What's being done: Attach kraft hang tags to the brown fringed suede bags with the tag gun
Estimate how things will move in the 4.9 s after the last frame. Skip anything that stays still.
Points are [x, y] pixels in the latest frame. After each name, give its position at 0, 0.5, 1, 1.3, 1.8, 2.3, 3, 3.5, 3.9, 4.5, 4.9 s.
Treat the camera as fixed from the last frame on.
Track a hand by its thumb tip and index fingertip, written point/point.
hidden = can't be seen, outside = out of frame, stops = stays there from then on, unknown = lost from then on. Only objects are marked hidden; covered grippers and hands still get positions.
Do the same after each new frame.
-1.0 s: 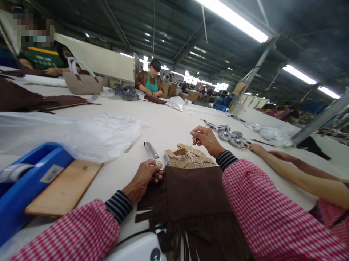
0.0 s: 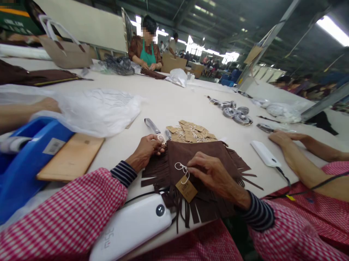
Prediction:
brown fringed suede bag: [196, 170] [199, 175] [193, 171] [193, 170] [193, 170] [193, 170] [193, 170] [193, 170] [193, 170] [192, 167] [187, 170]
kraft hang tag with white string: [187, 189] [187, 189] [200, 173] [192, 187] [193, 178] [189, 172] [195, 180] [193, 180] [192, 180] [195, 160] [198, 163]
left hand: [165, 140]/[160, 141] [166, 140]/[160, 141] [164, 141]/[161, 143] [179, 141]/[179, 145] [182, 144]/[176, 149] [179, 146]/[176, 151] [179, 147]/[183, 147] [180, 144]/[180, 147] [180, 146]/[179, 149] [160, 145]/[159, 151] [160, 143]/[162, 143]
right hand: [190, 167]/[189, 169] [190, 168]/[191, 171] [197, 147]/[198, 151] [187, 145]/[189, 151] [185, 148]/[188, 153] [183, 142]/[184, 149] [178, 146]/[183, 151] [183, 141]/[187, 147] [185, 140]/[178, 141] [184, 136]/[185, 140] [169, 144]/[171, 148]

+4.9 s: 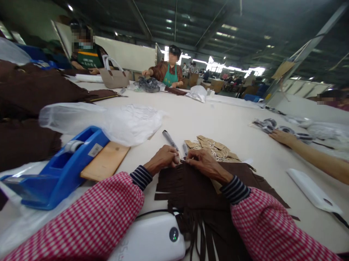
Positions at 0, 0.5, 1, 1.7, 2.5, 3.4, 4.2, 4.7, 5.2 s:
brown fringed suede bag: [204, 192] [204, 191] [203, 189] [202, 190] [202, 188] [209, 195] [206, 192] [205, 188] [216, 190]
kraft hang tag with white string: [217, 186] [217, 185] [217, 184] [214, 182] [190, 169] [181, 169] [182, 156] [175, 156] [158, 147]
left hand: [178, 157]/[180, 157] [180, 159]/[180, 160] [181, 154]/[180, 155] [179, 160]/[181, 157] [181, 153]/[180, 156] [174, 146]/[177, 148] [180, 153]/[180, 148] [176, 153]/[180, 148] [156, 139]/[158, 134]
right hand: [187, 160]/[189, 164] [186, 163]/[189, 166] [187, 159]/[189, 162] [184, 157]/[186, 162] [178, 147]/[180, 153] [186, 172]/[181, 167] [187, 156]/[186, 158] [187, 155]/[188, 153] [256, 178]/[253, 177]

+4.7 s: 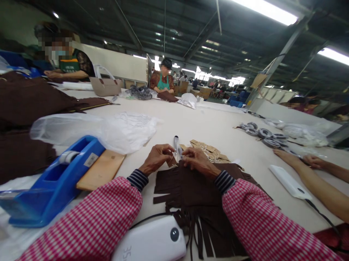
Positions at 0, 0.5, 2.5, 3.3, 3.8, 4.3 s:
brown fringed suede bag: [201, 188] [211, 191] hidden hidden hidden hidden
kraft hang tag with white string: [171, 161] [154, 153] hidden hidden hidden hidden
pile of kraft hang tags: [206, 152] [206, 152] [206, 152] [207, 158] [207, 159] [208, 165]
kraft hang tag with white string: hidden hidden [230, 169] [230, 169] [236, 177] [253, 195]
left hand: [172, 158]/[175, 153] [152, 146]/[154, 141] [166, 178]/[173, 174] [194, 164]/[194, 147] stops
right hand: [183, 159]/[183, 157] [243, 175]/[241, 175] [234, 218]/[231, 221] [239, 170]/[233, 161] [256, 175]/[256, 174] [246, 159]/[246, 154]

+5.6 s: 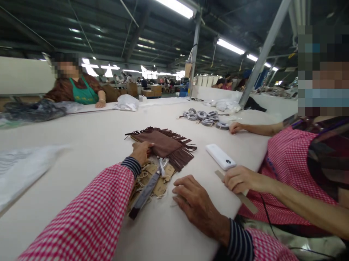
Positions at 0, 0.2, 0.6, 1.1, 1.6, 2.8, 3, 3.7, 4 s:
pile of kraft hang tags: [152, 180] [152, 180] [152, 180] [152, 180] [152, 180] [138, 181] [141, 178] [133, 184] [133, 184]
kraft hang tag with white string: [182, 194] [180, 195] [180, 196] [182, 193] [184, 189] [159, 193] [154, 196] hidden hidden
brown fringed suede bag: hidden hidden [196, 141] [203, 152] [189, 134] stops
right hand: [175, 198]/[174, 198] [180, 206]/[178, 203] [179, 207]/[179, 203] [181, 205]/[181, 204] [181, 201]/[180, 187] [163, 184]/[167, 167] [151, 181]/[153, 167] [153, 218]/[155, 190] [155, 210]/[154, 191]

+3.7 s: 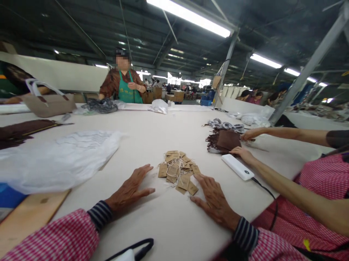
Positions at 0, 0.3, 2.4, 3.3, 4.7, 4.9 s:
left hand: [151, 189]/[152, 168] [143, 188]/[145, 170] unknown
right hand: [192, 196]/[192, 177] [191, 191]/[191, 178] [196, 189]/[189, 180] [191, 190]/[190, 180] [200, 174]/[197, 172] [197, 177]/[195, 174]

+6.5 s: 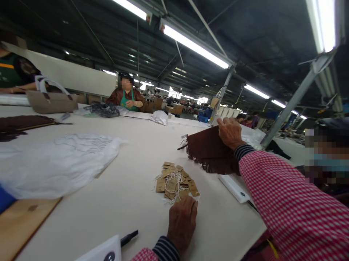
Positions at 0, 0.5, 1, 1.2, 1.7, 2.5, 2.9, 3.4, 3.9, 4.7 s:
brown fringed suede bag: [213, 149] [221, 158] [202, 232] [196, 242] [185, 243] [184, 247] [182, 246] [182, 245] [181, 247] [177, 251]
left hand: [193, 202]/[196, 209] [160, 164]/[172, 164] [167, 191]/[163, 183] [168, 198]/[164, 192] [164, 192]/[160, 190] [164, 188]/[163, 186] [164, 196]/[157, 188] [162, 199]/[155, 190] [165, 196]/[158, 188] [160, 201]/[154, 185]
right hand: [222, 126]/[219, 123] [258, 117]/[246, 108] [227, 190]/[224, 190] [207, 196]/[203, 198] [174, 186]/[174, 190] [172, 191]/[174, 196] [171, 189]/[172, 194] [170, 190]/[172, 194] [169, 190]/[172, 195] [151, 187]/[153, 183]

